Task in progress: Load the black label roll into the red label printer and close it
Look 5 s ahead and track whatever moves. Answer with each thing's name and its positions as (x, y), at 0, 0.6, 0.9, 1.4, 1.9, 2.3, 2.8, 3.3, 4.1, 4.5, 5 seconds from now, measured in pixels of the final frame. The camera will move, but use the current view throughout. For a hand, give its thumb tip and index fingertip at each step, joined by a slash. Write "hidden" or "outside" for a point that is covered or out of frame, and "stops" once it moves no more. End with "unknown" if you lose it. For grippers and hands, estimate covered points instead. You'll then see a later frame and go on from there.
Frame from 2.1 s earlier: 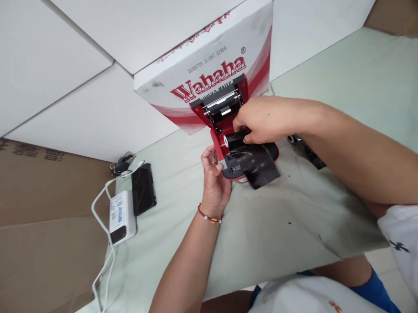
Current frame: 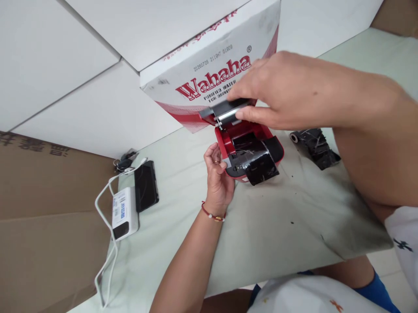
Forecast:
black label roll: (244, 144) (244, 144) (244, 144) (244, 144) (243, 143) (265, 118) (280, 138) stops
black label roll: (304, 136) (304, 136) (304, 136) (304, 136) (304, 136) (304, 136) (304, 136) (307, 138) (263, 136) (244, 139) (244, 142)
left hand: (224, 160)/(215, 146) (215, 156)/(217, 142) (225, 159)/(207, 138) (227, 159)/(210, 141) (226, 159)/(215, 144) (226, 160)/(216, 145) stops

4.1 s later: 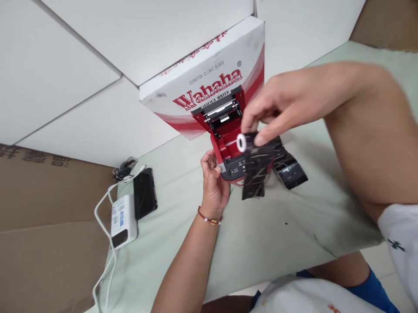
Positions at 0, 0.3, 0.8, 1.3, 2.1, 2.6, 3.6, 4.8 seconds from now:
black label roll: (252, 142) (238, 145) (237, 147) (237, 147) (237, 147) (237, 147) (238, 146) (291, 146)
left hand: (220, 164)/(213, 152) (220, 164)/(213, 152) (220, 164)/(214, 152) (219, 165)/(206, 146) (218, 165)/(210, 147) (222, 164)/(207, 149) (221, 164)/(214, 154) (220, 164)/(214, 155)
right hand: (260, 140)/(249, 139) (238, 146)/(230, 143) (226, 120)/(221, 129) (241, 131)/(248, 140) (245, 134)/(253, 143) (237, 103)/(232, 115) (247, 140)/(243, 139) (270, 129)/(264, 125)

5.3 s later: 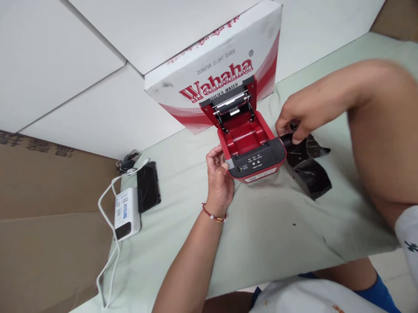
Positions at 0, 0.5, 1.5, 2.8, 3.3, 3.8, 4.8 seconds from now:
red label printer with black lid: (249, 146) (247, 150) (248, 147) (243, 142) (241, 145) (240, 139) (238, 140)
black label roll: (289, 141) (275, 143) (249, 146) hidden hidden hidden hidden
left hand: (227, 160)/(221, 151) (227, 161)/(220, 150) (226, 160)/(220, 150) (261, 187)/(259, 173) (231, 172)/(220, 156) (227, 162)/(214, 143) (231, 162)/(210, 139)

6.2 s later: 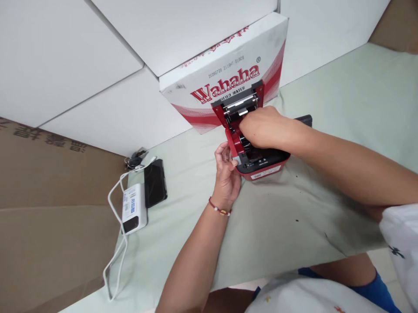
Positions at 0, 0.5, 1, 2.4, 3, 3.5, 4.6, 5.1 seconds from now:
red label printer with black lid: (253, 146) (251, 143) (255, 144) (256, 146) (255, 144) (255, 143) (246, 141) (247, 142)
black label roll: hidden (278, 113) (292, 136) (296, 162) stops
black label roll: (302, 122) (302, 122) (302, 122) (253, 141) (252, 141) (252, 142) hidden hidden
left hand: (240, 158)/(227, 143) (239, 158)/(228, 143) (239, 158)/(227, 143) (238, 158)/(229, 144) (263, 173)/(264, 162) (260, 173)/(269, 171) (234, 166)/(237, 147) (231, 163)/(240, 149)

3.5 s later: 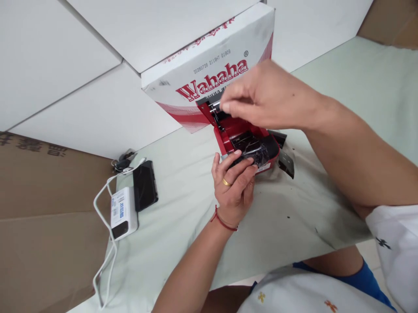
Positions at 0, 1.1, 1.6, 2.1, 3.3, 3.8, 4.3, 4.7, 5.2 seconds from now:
red label printer with black lid: (244, 142) (235, 140) (236, 141) (242, 142) (243, 146) (244, 145) (245, 145) (241, 148) (246, 143)
black label roll: (242, 141) hidden hidden hidden (243, 139) (242, 139) (241, 140) (234, 133) (298, 126)
left hand: (250, 172)/(259, 170) (224, 166)/(226, 146) (220, 163)/(230, 148) (223, 154)/(209, 141) (227, 156)/(215, 136) stops
right hand: (227, 107)/(226, 116) (250, 146)/(250, 154) (250, 142)/(252, 152) (243, 126)/(254, 133) (246, 136)/(245, 140) unknown

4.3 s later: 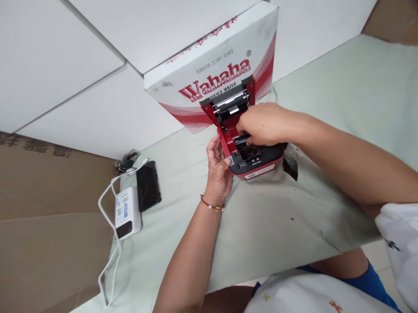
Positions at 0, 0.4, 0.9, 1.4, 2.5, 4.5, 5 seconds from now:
black label roll: (289, 162) (289, 162) (289, 162) (283, 139) (245, 144) hidden (246, 142)
black label roll: (245, 141) (236, 137) (303, 126) (305, 155) stops
right hand: (251, 139)/(248, 137) (263, 124)/(251, 118) (308, 123)/(296, 119) (280, 133)/(272, 127) (251, 141)/(250, 137) unknown

